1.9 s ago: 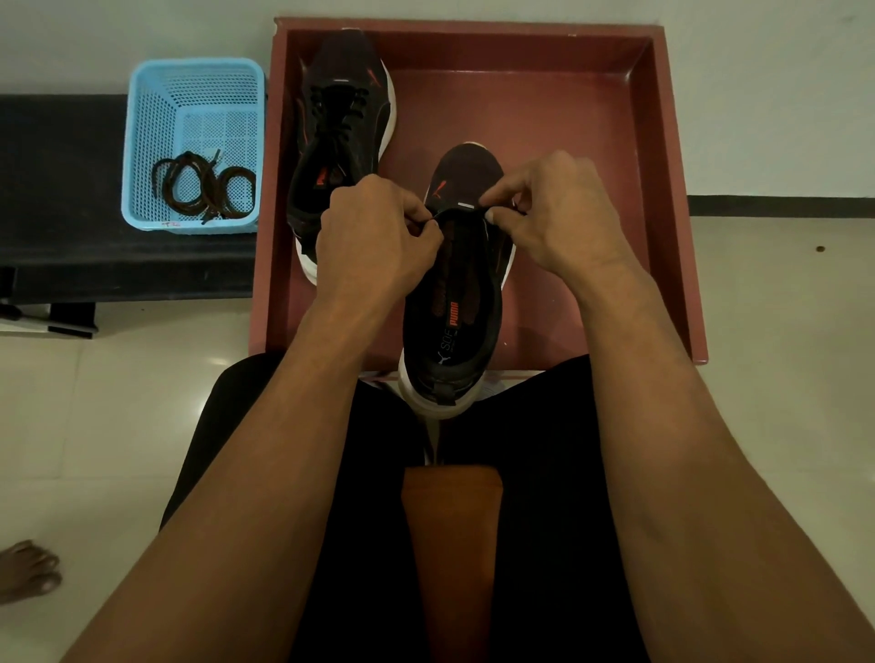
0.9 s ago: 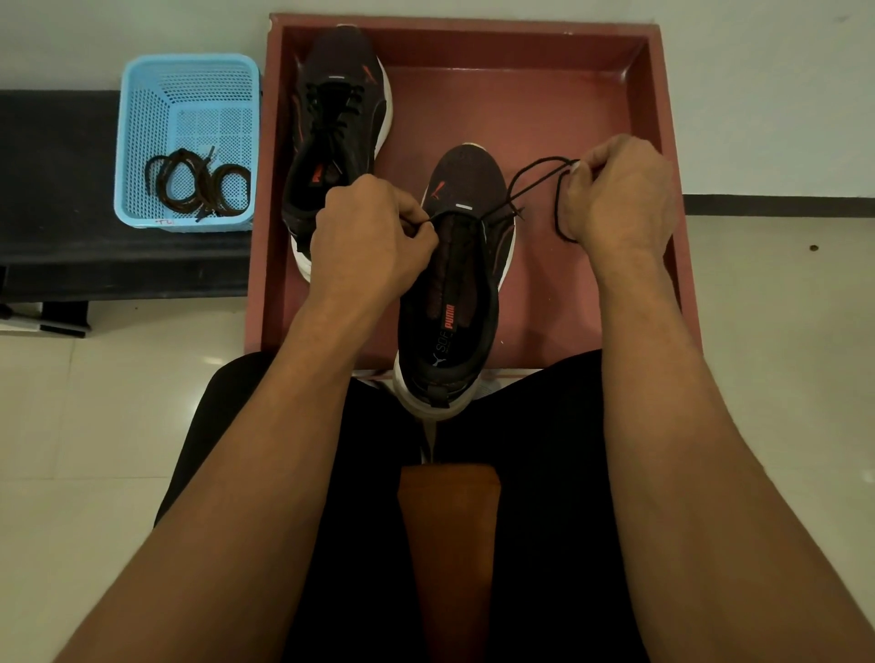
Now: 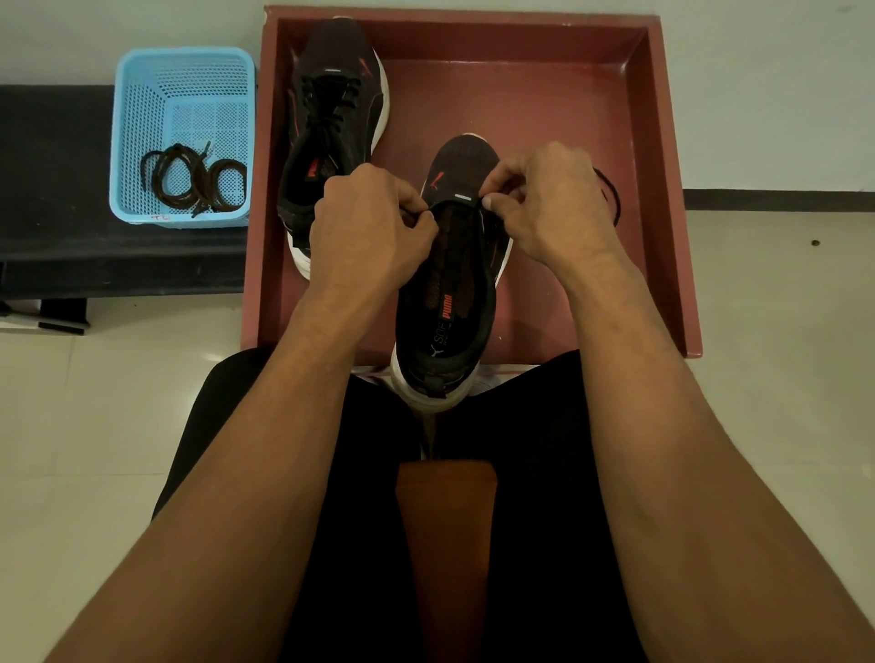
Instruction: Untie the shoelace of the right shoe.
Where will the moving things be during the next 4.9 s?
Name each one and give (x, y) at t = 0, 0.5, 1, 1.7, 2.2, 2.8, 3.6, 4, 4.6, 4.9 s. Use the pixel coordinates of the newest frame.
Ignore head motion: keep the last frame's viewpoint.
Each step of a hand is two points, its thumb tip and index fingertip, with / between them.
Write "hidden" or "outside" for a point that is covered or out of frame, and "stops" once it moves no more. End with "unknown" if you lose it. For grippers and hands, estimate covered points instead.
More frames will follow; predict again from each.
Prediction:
black sneaker with white sole: (450, 273) (460, 271) (459, 272) (467, 281) (462, 259) (464, 256) (463, 227) (449, 212) stops
black shoelace: (484, 201) (532, 166) (474, 199) (582, 206) (542, 184) (569, 205) (539, 216) (592, 221) (586, 217) (598, 148)
left hand: (428, 207)/(428, 206) (433, 210)/(432, 211) (434, 208)/(434, 211) (439, 204)/(433, 208) (430, 201)/(426, 200) (465, 223)/(413, 205) (457, 155)/(439, 145) (560, 222)/(548, 202) (550, 207)/(559, 211) (577, 160)/(578, 159)
right hand: (490, 191)/(485, 187) (561, 136)/(559, 131) (478, 200)/(470, 182) (443, 198)/(441, 200) (555, 134)/(557, 129) (582, 197)/(595, 183) (542, 222)/(560, 180) (568, 256)/(592, 217) (598, 217)/(599, 224) (612, 159)/(595, 154)

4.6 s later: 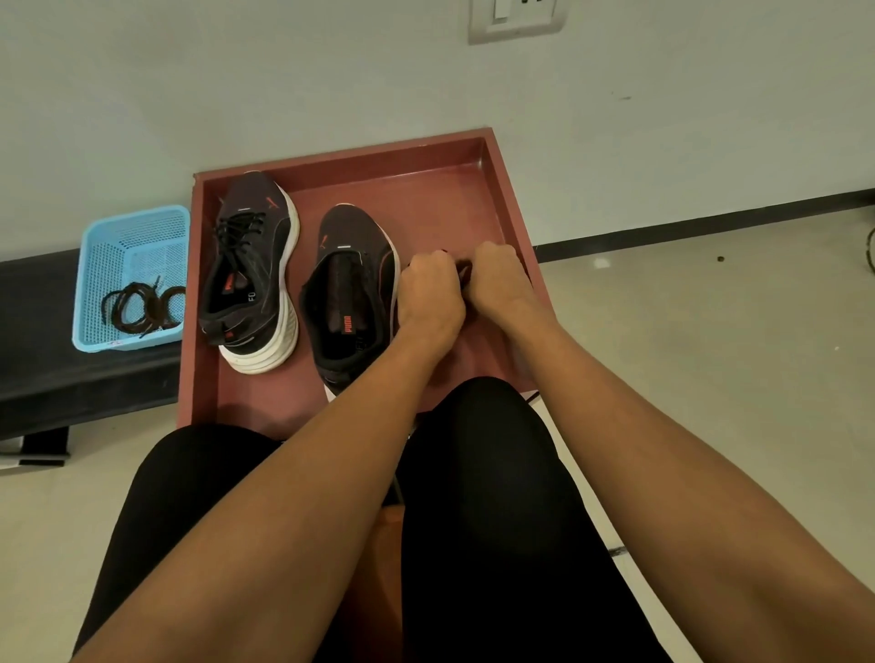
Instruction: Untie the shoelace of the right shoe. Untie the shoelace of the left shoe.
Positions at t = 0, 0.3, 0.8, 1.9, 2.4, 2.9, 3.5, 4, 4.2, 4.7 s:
black sneaker with white sole: (350, 301) (350, 301) (350, 301) (351, 313) (344, 268) (325, 272) (307, 257) stops
black sneaker with white sole: (249, 271) (249, 271) (249, 271) (249, 271) (249, 271) (252, 272) (248, 274) (285, 356) stops
black shoelace: (465, 278) (461, 225) (467, 191) (457, 187) stops
black shoelace: (239, 238) (239, 238) (239, 238) (239, 238) (239, 238) (239, 238) (229, 241) (262, 324) stops
left hand: (429, 276)/(440, 278) (446, 237)/(449, 236) (443, 175)/(457, 172) (318, 330)/(298, 298) (318, 286)/(311, 267) (217, 235)/(209, 211) (199, 302)/(207, 268) (258, 381)/(247, 356) (259, 352)/(249, 339) (252, 332)/(250, 339)
right hand: (476, 276)/(478, 281) (474, 231)/(462, 230) (479, 167)/(477, 164) (363, 321)/(374, 288) (371, 273)/(369, 257) (298, 233)/(312, 191) (253, 290)/(251, 258) (288, 382)/(288, 334) (283, 385)/(297, 348) (281, 370)/(290, 364)

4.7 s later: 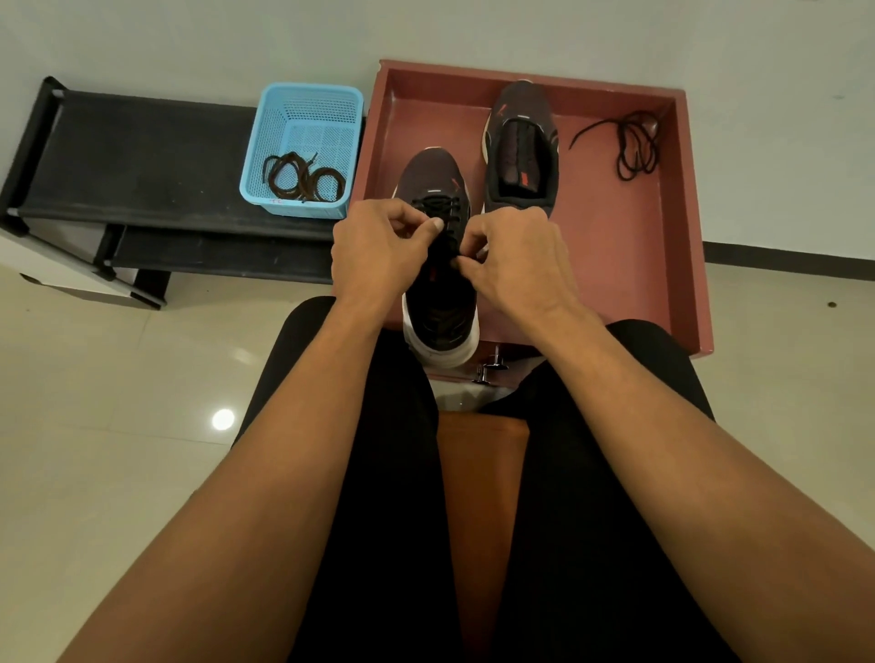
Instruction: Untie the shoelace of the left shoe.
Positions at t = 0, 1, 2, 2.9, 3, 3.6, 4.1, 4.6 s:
black shoelace: (440, 221) (437, 220) (438, 217) (457, 221) (458, 220) (425, 210) (422, 216) (421, 219)
left hand: (440, 218)/(432, 226) (440, 249)/(420, 246) (397, 254)/(393, 258) (458, 238)/(457, 213) (458, 239)/(454, 221) (383, 193)/(378, 201) (394, 228)/(373, 244) (426, 251)/(416, 258)
right hand: (452, 262)/(464, 259) (455, 243)/(477, 243) (487, 257)/(491, 264) (467, 242)/(475, 247) (471, 240)/(476, 246) (482, 239)/(486, 249) (472, 239)/(484, 238) (434, 238)/(429, 216)

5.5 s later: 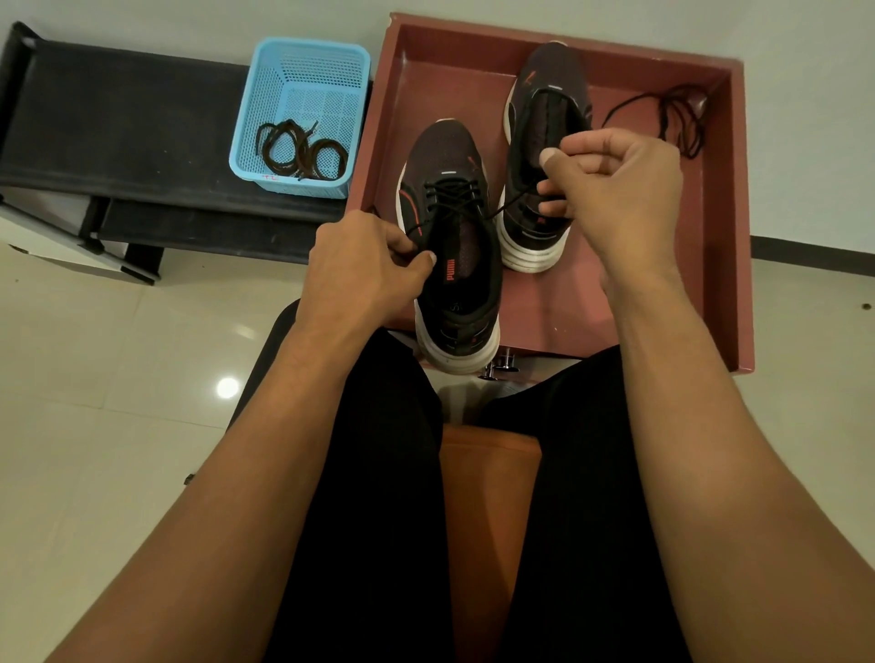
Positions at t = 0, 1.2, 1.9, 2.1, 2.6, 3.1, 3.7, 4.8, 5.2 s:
black shoelace: (462, 202) (444, 192) (470, 198) (443, 193) (425, 205) (439, 198) (446, 196) (471, 194) (473, 198)
left hand: (431, 248)/(417, 251) (408, 176)/(405, 181) (475, 227)/(469, 209) (430, 174)/(424, 178) (357, 173)/(342, 177) (434, 230)/(423, 240) (424, 233)/(425, 240) (460, 210)/(467, 180) (464, 214)/(458, 197)
right hand: (552, 155)/(564, 154) (492, 217)/(491, 225) (488, 216)/(490, 221) (491, 217)/(491, 223) (482, 218)/(488, 203) (439, 217)/(450, 203) (458, 208)/(449, 163) (465, 214)/(495, 206) (482, 211)/(491, 220)

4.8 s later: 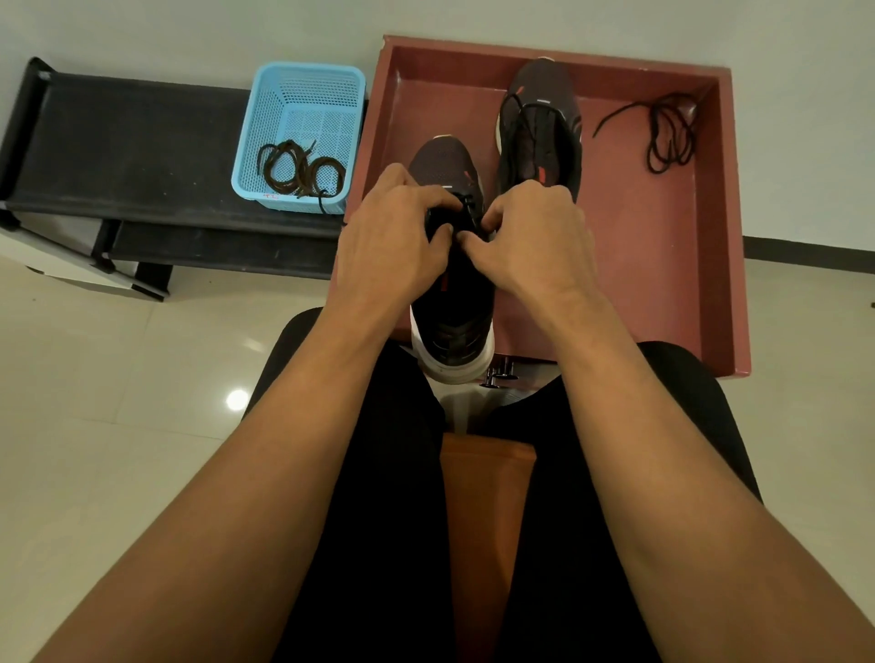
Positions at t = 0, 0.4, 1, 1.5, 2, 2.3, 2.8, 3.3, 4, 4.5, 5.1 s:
black shoelace: (462, 208) (464, 211) (423, 200) (434, 202) (401, 216) (426, 212) (423, 209) (425, 209) (428, 205) (470, 206) (430, 210)
left hand: (451, 223)/(457, 195) (456, 227)/(450, 211) (413, 200)/(421, 174) (418, 193)/(414, 195) (324, 180)/(314, 173) (402, 199)/(387, 205) (420, 239)/(415, 236) (420, 238)/(422, 235) stops
right hand: (457, 227)/(486, 218) (472, 224)/(483, 232) (482, 226)/(485, 233) (484, 228)/(484, 231) (478, 227)/(485, 220) (456, 223)/(454, 188) (466, 199)/(473, 199) (443, 225)/(438, 200) (468, 196)/(470, 199) (550, 167)/(556, 156) (444, 221)/(439, 211)

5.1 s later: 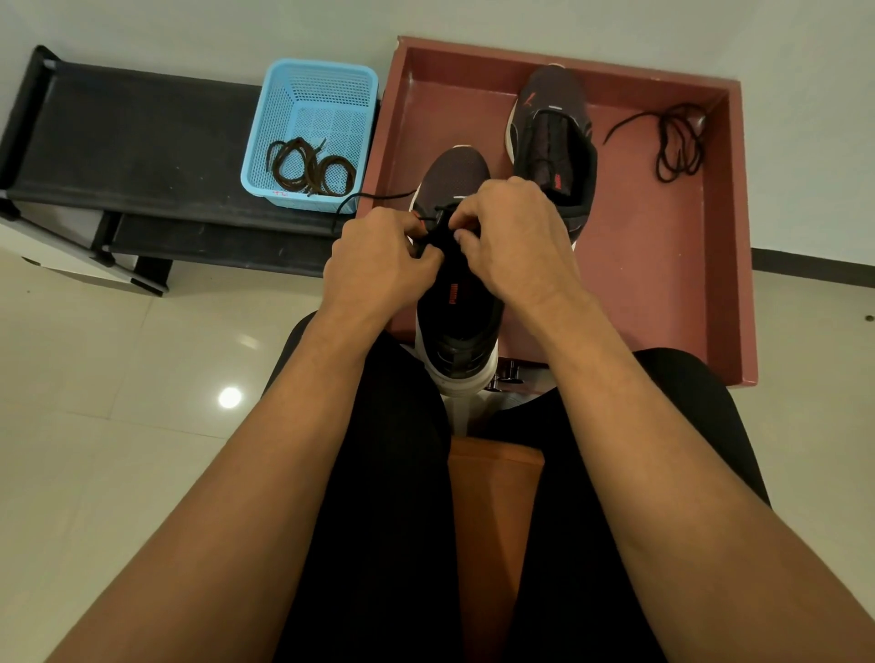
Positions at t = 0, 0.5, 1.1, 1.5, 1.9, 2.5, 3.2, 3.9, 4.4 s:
black shoelace: (444, 212) (490, 211) (479, 210) (484, 209) (486, 213) (480, 209) (423, 210) (476, 214) (433, 206)
left hand: (436, 242)/(436, 236) (433, 245)/(434, 243) (462, 225)/(464, 197) (478, 225)/(471, 207) (479, 219)/(474, 209) (464, 222)/(472, 196) (376, 184)/(371, 177) (461, 218)/(458, 213) (435, 210)/(440, 184)
right hand: (459, 223)/(453, 214) (580, 143)/(576, 131) (473, 233)/(504, 216) (488, 225)/(499, 222) (494, 227)/(501, 221) (498, 226)/(502, 221) (501, 226)/(504, 224) (493, 225)/(493, 225) (499, 227)/(497, 226)

